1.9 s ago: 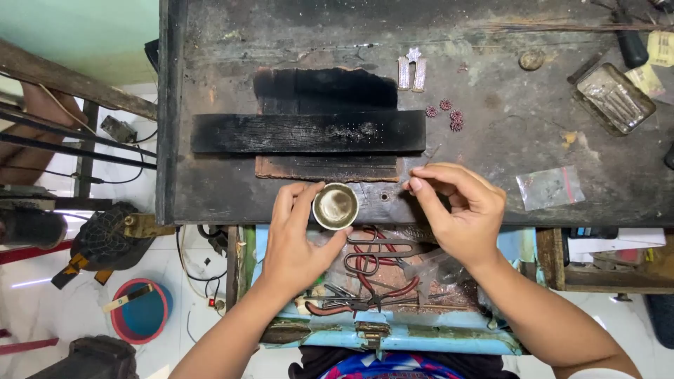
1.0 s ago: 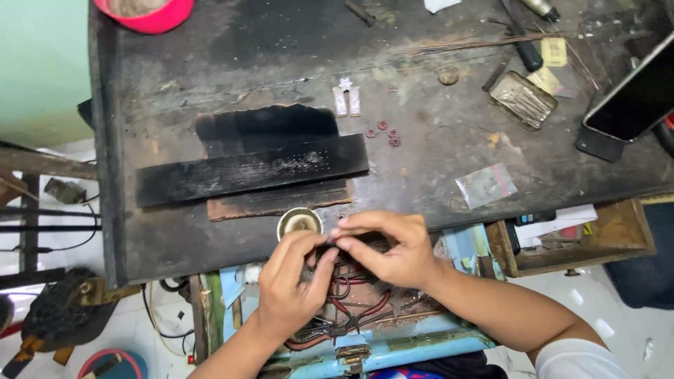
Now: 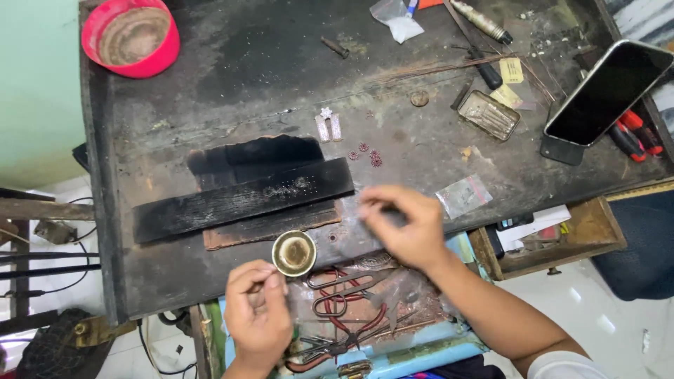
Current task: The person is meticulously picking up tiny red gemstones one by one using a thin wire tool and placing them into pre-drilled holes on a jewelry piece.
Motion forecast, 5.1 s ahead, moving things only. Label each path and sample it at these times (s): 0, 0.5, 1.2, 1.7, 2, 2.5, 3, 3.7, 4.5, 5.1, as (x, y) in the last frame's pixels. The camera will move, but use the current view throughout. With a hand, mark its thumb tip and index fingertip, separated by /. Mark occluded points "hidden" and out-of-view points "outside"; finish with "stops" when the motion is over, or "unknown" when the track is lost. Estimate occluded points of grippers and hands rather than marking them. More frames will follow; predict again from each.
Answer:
thin red-handled stick: (280, 268) (239, 236) (242, 232) (246, 229) (246, 229) (250, 231) (252, 230) (274, 252) stops
thin metal wire needle: hidden hidden hidden hidden hidden hidden (473, 158) (358, 197) (352, 205) (345, 205)
left hand: (273, 279)/(268, 276) (223, 247)/(227, 241) (230, 246)/(234, 240) (235, 243)/(238, 236) (235, 244)/(237, 238) (239, 244)/(242, 239) (238, 245)/(241, 240) (258, 256)/(264, 258) (264, 255)/(268, 256) (263, 253)/(268, 257)
right hand: (361, 210)/(359, 201) (385, 185)/(378, 172) (414, 167)/(425, 145) (508, 134)/(519, 124) (508, 145)/(526, 130) (512, 146)/(522, 130) (501, 168)/(485, 166) (382, 182)/(379, 173) (367, 196)/(368, 189) (361, 191)/(364, 178)

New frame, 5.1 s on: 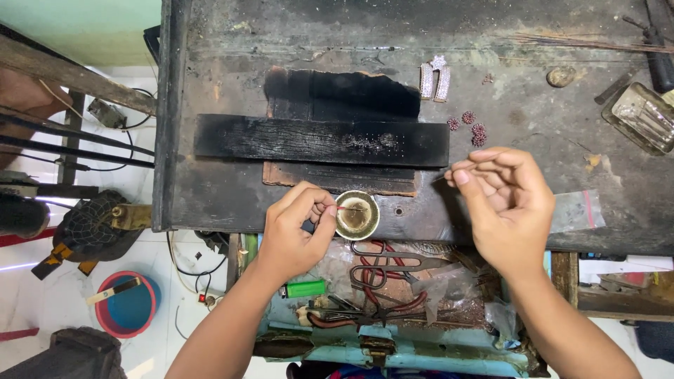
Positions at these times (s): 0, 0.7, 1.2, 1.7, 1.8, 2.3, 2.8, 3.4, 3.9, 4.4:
thin red-handled stick: (345, 207) (377, 157) (385, 155) stops
thin metal wire needle: (440, 180) (425, 156) (416, 151) stops
left hand: (331, 206)/(335, 211) (353, 155)/(359, 160) (362, 154)/(369, 156) stops
right hand: (467, 170)/(477, 156) (437, 147)/(447, 135) (431, 141)/(441, 137) (425, 141)/(438, 139) stops

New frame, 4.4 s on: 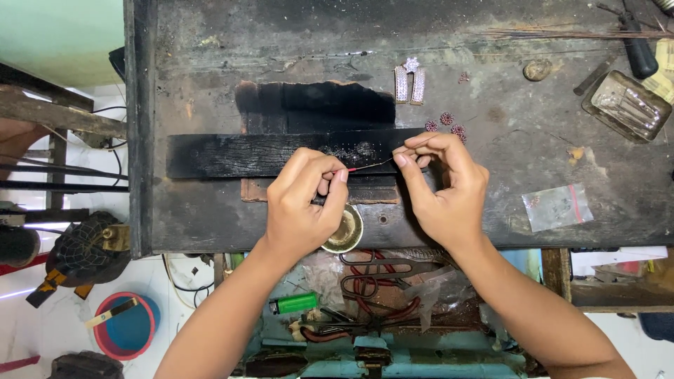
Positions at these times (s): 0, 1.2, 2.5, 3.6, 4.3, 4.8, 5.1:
thin red-handled stick: (361, 167) (360, 168) (341, 180) (330, 213) (347, 166) stops
left hand: (339, 167)/(345, 171) (338, 169)/(344, 171) (320, 179)/(324, 182) (316, 206)/(319, 211) (328, 166)/(333, 169) stops

